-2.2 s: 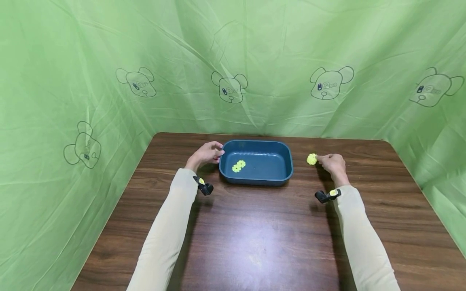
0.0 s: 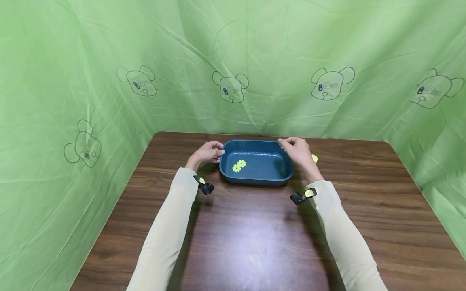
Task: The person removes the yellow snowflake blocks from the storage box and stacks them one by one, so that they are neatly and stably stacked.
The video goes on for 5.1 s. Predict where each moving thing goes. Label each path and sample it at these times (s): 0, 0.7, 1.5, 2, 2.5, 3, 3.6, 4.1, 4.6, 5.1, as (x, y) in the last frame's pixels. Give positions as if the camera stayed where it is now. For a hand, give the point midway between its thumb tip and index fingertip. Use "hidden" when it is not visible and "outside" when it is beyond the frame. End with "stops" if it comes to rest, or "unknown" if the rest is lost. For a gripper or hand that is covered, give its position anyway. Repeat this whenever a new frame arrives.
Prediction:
yellow snowflake block: (242, 164) (242, 164) (242, 164) (241, 164) (243, 164) (246, 164) (252, 154) (259, 150) (276, 147) (294, 148)
right hand: (280, 142) (257, 152) (244, 160) (242, 163) (244, 164) (248, 164) (254, 155) (263, 150) (280, 147) (298, 148)

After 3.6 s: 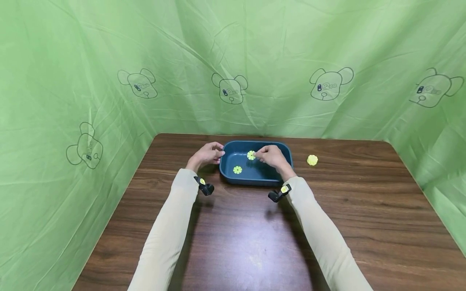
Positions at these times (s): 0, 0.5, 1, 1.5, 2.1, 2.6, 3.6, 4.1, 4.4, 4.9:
yellow snowflake block: (251, 155) (259, 150) (275, 148) (293, 148) (308, 152) (313, 157) stops
right hand: (254, 155) (262, 150) (280, 147) (297, 148) (313, 152) (318, 158) (322, 156) (314, 149) (301, 146) (276, 146)

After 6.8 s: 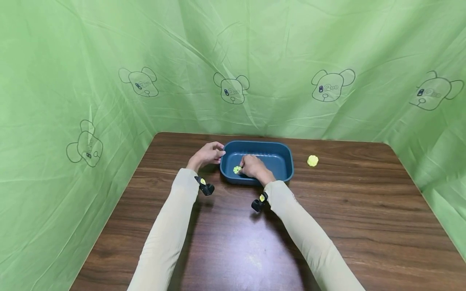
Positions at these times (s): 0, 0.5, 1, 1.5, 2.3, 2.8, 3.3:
yellow snowflake block: (237, 170) (237, 168) (243, 160) (253, 154) (269, 148) (290, 147) (308, 149)
right hand: (238, 171) (240, 169) (246, 160) (256, 154) (274, 148) (295, 147) (313, 151)

